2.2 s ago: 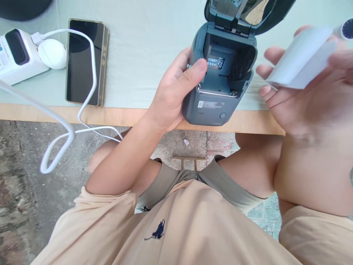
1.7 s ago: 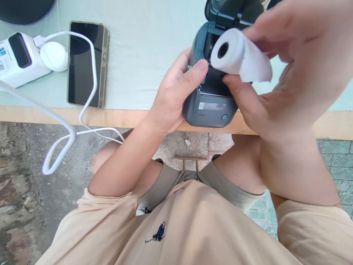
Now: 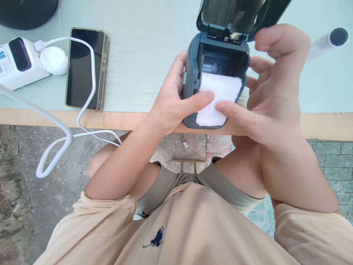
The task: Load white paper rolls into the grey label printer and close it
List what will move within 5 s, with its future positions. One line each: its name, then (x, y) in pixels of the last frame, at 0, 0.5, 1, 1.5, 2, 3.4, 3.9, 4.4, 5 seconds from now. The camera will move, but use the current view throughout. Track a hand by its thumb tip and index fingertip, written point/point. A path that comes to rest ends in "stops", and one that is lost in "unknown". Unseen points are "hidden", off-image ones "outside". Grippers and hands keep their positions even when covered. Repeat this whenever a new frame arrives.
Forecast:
grey label printer: (216, 81) (219, 83) (221, 85) (221, 83) (221, 84) (217, 84) (218, 85) (223, 82) (221, 87)
thick white paper roll: (220, 90) hidden (228, 96) (221, 119) (215, 123) (209, 125) (210, 126) (216, 113) (212, 124)
left hand: (209, 95)/(208, 51) (216, 109)/(211, 50) (212, 115)/(210, 27) (208, 121)/(209, 24) (202, 79)/(220, 39) (188, 63)/(219, 49) (191, 84)/(214, 48) (179, 150)/(172, 143) (164, 118)/(206, 82)

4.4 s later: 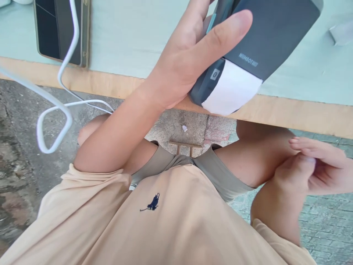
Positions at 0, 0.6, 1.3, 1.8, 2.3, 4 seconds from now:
grey label printer: (251, 44) (252, 44) (248, 47) (251, 39) (254, 29) (256, 44)
thick white paper roll: (232, 88) (230, 92) (227, 95) (227, 94) (229, 85) (230, 95)
left hand: (180, 128)/(172, 122) (166, 79)/(228, 40) (168, 74)/(206, 87) (186, 33)/outside (247, 7)/outside (235, 13)/outside
right hand: (311, 158)/(305, 146) (176, 165)/(174, 158) (174, 166)/(172, 162) (171, 160)/(171, 156) (168, 153)/(170, 148) (320, 167)/(343, 176)

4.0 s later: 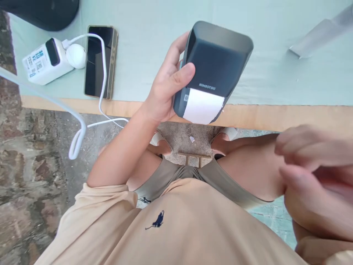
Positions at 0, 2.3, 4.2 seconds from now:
grey label printer: (211, 72) (202, 61) (199, 63)
thick white paper roll: (203, 107) hidden (246, 53)
thin white paper roll: (325, 33) hidden (225, 45)
left hand: (190, 58)/(209, 33) (182, 50)/(194, 22) (190, 50)/(199, 29)

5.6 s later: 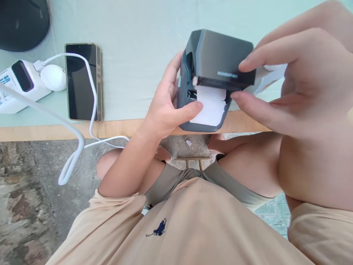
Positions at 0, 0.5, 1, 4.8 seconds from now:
grey label printer: (211, 82) (209, 85) (210, 84) (207, 89)
thin white paper roll: (211, 102) (209, 113) (204, 122) hidden
left hand: (204, 106)/(194, 52) (204, 104)/(199, 55) (196, 94)/(199, 65) (192, 75)/(205, 63)
right hand: (245, 96)/(244, 67) (247, 98)/(239, 86) (243, 99)/(238, 70) (242, 89)/(261, 41)

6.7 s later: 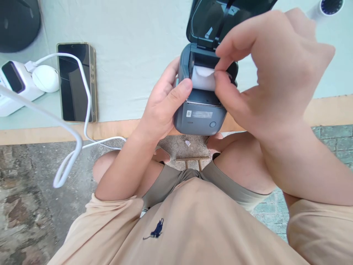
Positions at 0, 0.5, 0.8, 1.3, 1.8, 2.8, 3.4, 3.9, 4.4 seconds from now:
grey label printer: (205, 88) (205, 88) (207, 88) (207, 89) (208, 88) (210, 90) (212, 88) (216, 79) (217, 82)
thick white paper roll: (204, 78) (205, 88) (208, 90) (209, 92) (211, 94) (205, 126) (206, 125) (212, 121) (219, 85)
left hand: (191, 77)/(201, 54) (202, 98)/(199, 63) (204, 114)/(200, 60) (200, 109)/(197, 52) (206, 112)/(189, 42) (198, 88)/(202, 53) (181, 70)/(207, 50) (177, 65)/(212, 60) (193, 73)/(210, 69)
right hand: (228, 81)/(220, 62) (223, 105)/(221, 97) (221, 101)/(238, 58) (211, 125)/(227, 53) unknown

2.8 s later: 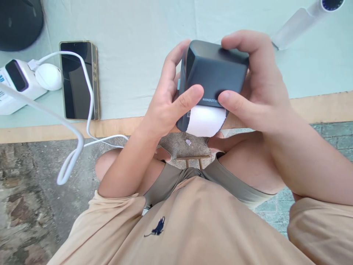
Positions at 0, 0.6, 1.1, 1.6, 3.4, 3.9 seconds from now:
grey label printer: (211, 85) (213, 83) (217, 75) (218, 76) (209, 75) (208, 75)
thick white paper roll: (206, 121) (207, 120) (213, 116) (220, 79) (259, 56) (259, 56)
left hand: (200, 82)/(203, 49) (182, 65)/(208, 45) (178, 60)/(213, 56) (194, 68)/(211, 65) (182, 60)/(207, 65) (177, 58)/(205, 63)
right hand: (224, 99)/(227, 42) (228, 95)/(233, 43) (233, 94)/(239, 20) unknown

